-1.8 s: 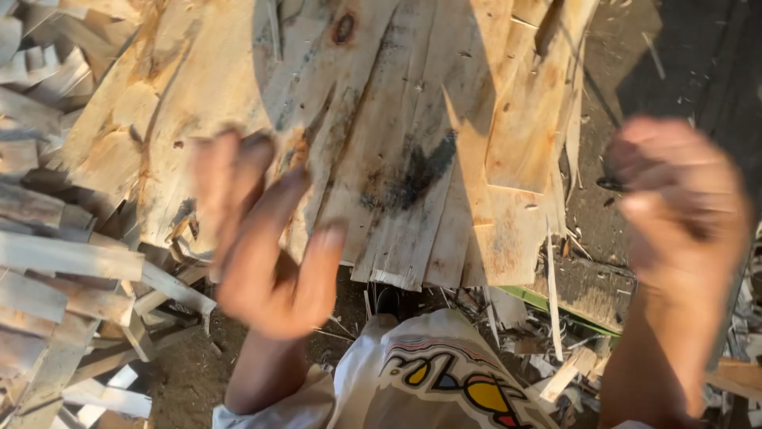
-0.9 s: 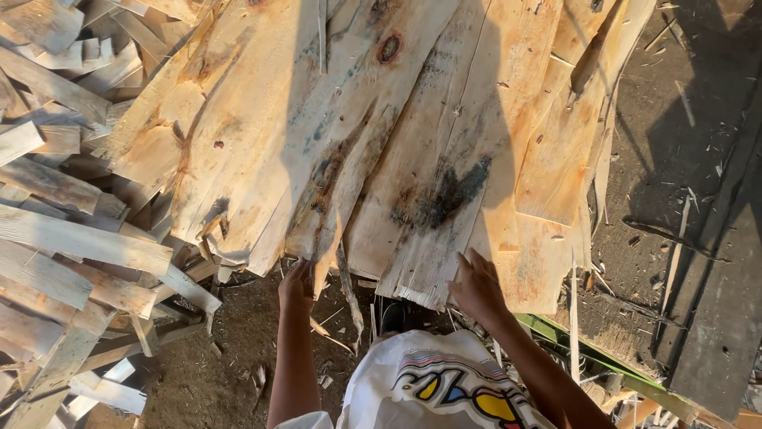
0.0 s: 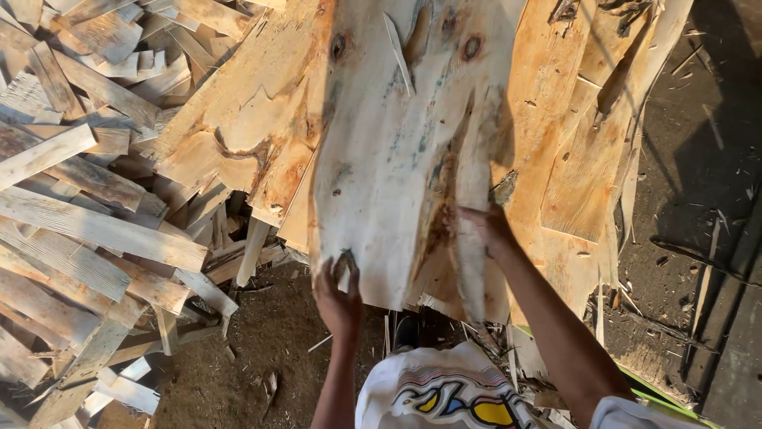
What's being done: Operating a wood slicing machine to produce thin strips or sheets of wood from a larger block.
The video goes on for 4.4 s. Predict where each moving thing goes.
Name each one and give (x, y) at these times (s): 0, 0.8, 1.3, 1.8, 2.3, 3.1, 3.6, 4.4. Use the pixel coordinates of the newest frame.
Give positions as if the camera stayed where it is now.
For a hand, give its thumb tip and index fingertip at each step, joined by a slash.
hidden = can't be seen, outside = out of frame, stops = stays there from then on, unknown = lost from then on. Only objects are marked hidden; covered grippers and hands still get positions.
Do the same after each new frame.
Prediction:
wide knotted veneer sheet: (405, 119) (474, 133) (737, 217) outside outside outside outside outside
left hand: (365, 276)/(350, 267) (436, 319)/(443, 313) (443, 317)/(446, 311) (476, 365)/(479, 373) (491, 387)/(489, 398) (518, 422)/(500, 385) outside (564, 394)/(562, 379)
right hand: (461, 214)/(483, 210) (541, 241)/(546, 222) (720, 323)/(709, 304) (644, 391)/(638, 389) (649, 421)/(657, 415) outside outside outside

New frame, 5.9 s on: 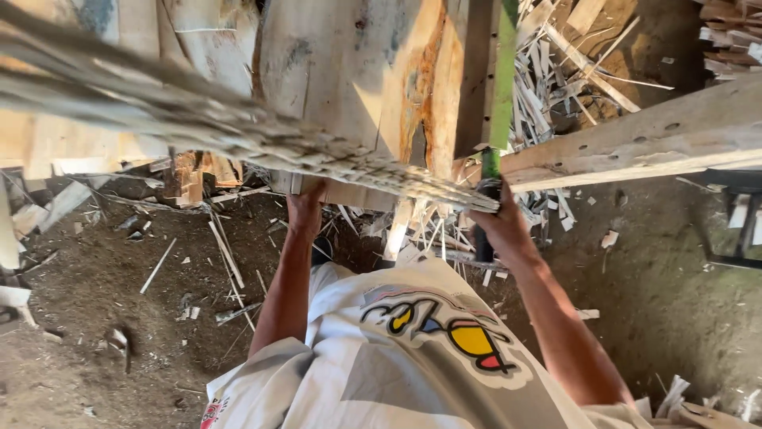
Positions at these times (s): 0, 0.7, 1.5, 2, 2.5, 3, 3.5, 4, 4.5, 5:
wide knotted veneer sheet: (351, 66) (363, 44) (377, 8) outside (377, 8) (383, 9) (387, 23) (392, 18) (393, 32) (390, 38)
green cutter blade lever with black handle: (498, 77) (505, 77) (514, 40) stops
thin pale veneer strip: hidden hidden hidden (507, 34) (528, 8) outside outside stops
left hand: (327, 183)/(320, 175) (292, 188)/(306, 185) (391, 148)/(371, 122) (398, 139)/(378, 115) (394, 144)/(371, 122) (398, 149)/(379, 126) (326, 181)/(292, 172) (299, 144)/(313, 140) (288, 146)/(307, 144) (296, 174)/(309, 175)
right hand: (468, 209)/(486, 178) (462, 209)/(472, 196) (462, 166)/(462, 154) (446, 91)/(448, 84) (487, 86)/(488, 80) outside (456, 53)/(443, 22) (493, 173)/(486, 170) (464, 183)/(455, 173) (542, 201)/(509, 182)

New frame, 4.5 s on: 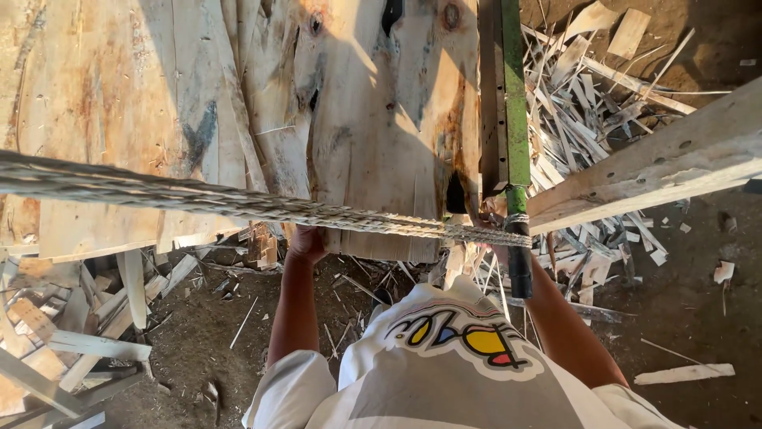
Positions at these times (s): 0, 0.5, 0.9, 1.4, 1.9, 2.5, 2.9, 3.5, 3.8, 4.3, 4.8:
wide knotted veneer sheet: (391, 101) (388, 107) (380, 102) (373, 120) (382, 118) (391, 117) (390, 123) (398, 113) (405, 125) (391, 138) (378, 131)
green cutter blade lever with black handle: (513, 95) (513, 95) (483, 93) (493, 78) (481, 85) (506, 84) (504, 81) (508, 85) (521, 81) (516, 73) (519, 67)
left hand: (312, 213)/(330, 209) (321, 237)/(333, 235) (364, 242)/(364, 240) (351, 277)/(349, 266) (289, 257)/(331, 253) (345, 223)/(338, 206) (343, 240)/(335, 216) (352, 228)/(348, 218) (354, 248)/(343, 229) (331, 271)/(329, 267) (325, 243)/(322, 239)
right hand: (485, 223)/(477, 214) (548, 241)/(519, 222) (494, 243)/(496, 231) (506, 240)/(508, 213) (493, 239)/(498, 213) (501, 243)/(504, 218) (501, 241)/(504, 219) (497, 244)/(498, 215) (497, 244)/(497, 218) (489, 253)/(490, 227) (484, 249)/(483, 223)

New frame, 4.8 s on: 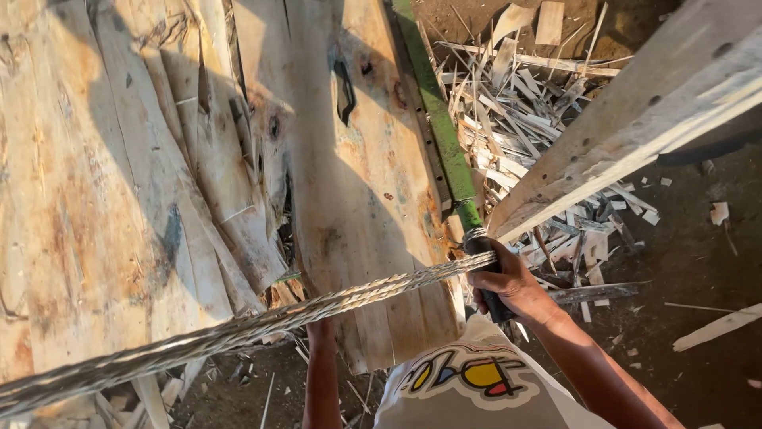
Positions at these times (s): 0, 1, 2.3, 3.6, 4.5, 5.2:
wide knotted veneer sheet: (351, 179) (341, 178) (340, 175) (362, 149) (342, 124) (344, 132)
green cutter blade lever with black handle: (438, 119) (500, 99) (486, 101) (454, 117) (474, 117) (476, 120)
left hand: (330, 299)/(327, 295) (318, 301)/(307, 293) (334, 302)/(331, 297) (346, 257)/(338, 254) (336, 258)/(333, 253) (335, 258)/(327, 251)
right hand: (472, 275)/(466, 247) (476, 281)/(473, 247) (475, 287)/(492, 242) (489, 273)/(491, 239) (469, 274)/(482, 239) (471, 279)/(484, 240)

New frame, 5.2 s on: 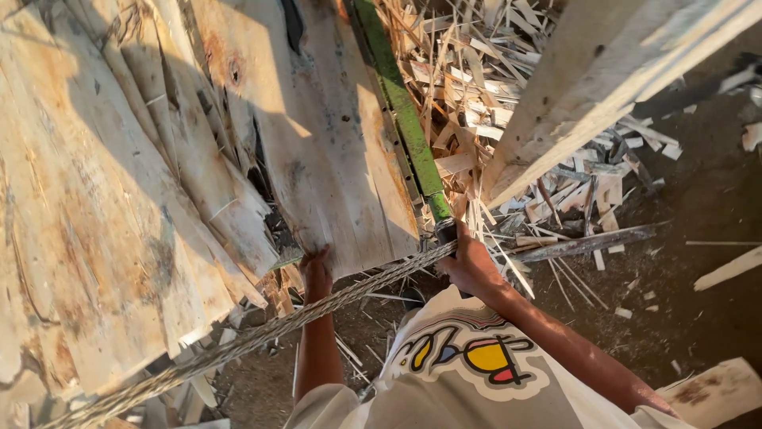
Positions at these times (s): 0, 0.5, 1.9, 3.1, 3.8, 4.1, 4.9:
wide knotted veneer sheet: (316, 119) (328, 130) (302, 130) (308, 114) (302, 130) (293, 142) (293, 142)
green cutter blade lever with black handle: (402, 107) (386, 119) (351, 108) stops
long veneer strip with brown knot and pointed end: hidden hidden (412, 108) (415, 39) (257, 99) (238, 98) (119, 292)
left hand: (326, 248)/(319, 241) (341, 245)/(338, 241) (359, 201)/(338, 198) (368, 201)/(344, 193) (309, 205)/(295, 207) (289, 199)/(292, 196) (169, 267)/(157, 253)
right hand: (446, 262)/(459, 220) (456, 260)/(462, 227) (445, 213)/(447, 190) (469, 173)/(467, 161) (418, 190)/(406, 161) (403, 189)/(386, 159) (443, 210)/(443, 199)

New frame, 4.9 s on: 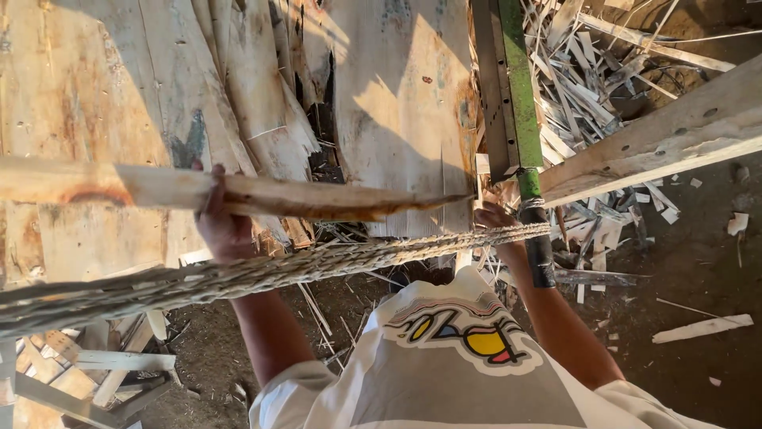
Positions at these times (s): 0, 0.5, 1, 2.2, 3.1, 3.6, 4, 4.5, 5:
wide knotted veneer sheet: (399, 83) (399, 82) (394, 86) (373, 90) (331, 84) (308, 125) stops
green cutter blade lever with black handle: (519, 95) (519, 95) (519, 95) (519, 95) (519, 95) (519, 95) (519, 95) (519, 95) (510, 136)
long veneer strip with brown knot and pointed end: (155, 188) (280, 191) (291, 176) (244, 158) (178, 201) (190, 190) (210, 171) (277, 167) (308, 156)
left hand: (219, 179)/(202, 160) (316, 211)/(320, 202) (355, 215)/(355, 214) (369, 248)/(364, 249) (334, 244)/(310, 229) (285, 173)/(263, 158) (268, 181)/(263, 161) (309, 167)/(302, 161) (335, 153)/(331, 150)
right hand: (491, 210)/(490, 199) (471, 210)/(471, 198) (468, 223)/(470, 209) (423, 260)/(416, 256) (391, 243)/(396, 234) (426, 231)/(432, 209) (453, 225)/(452, 207) (548, 213)/(554, 194) (507, 247)/(518, 210)

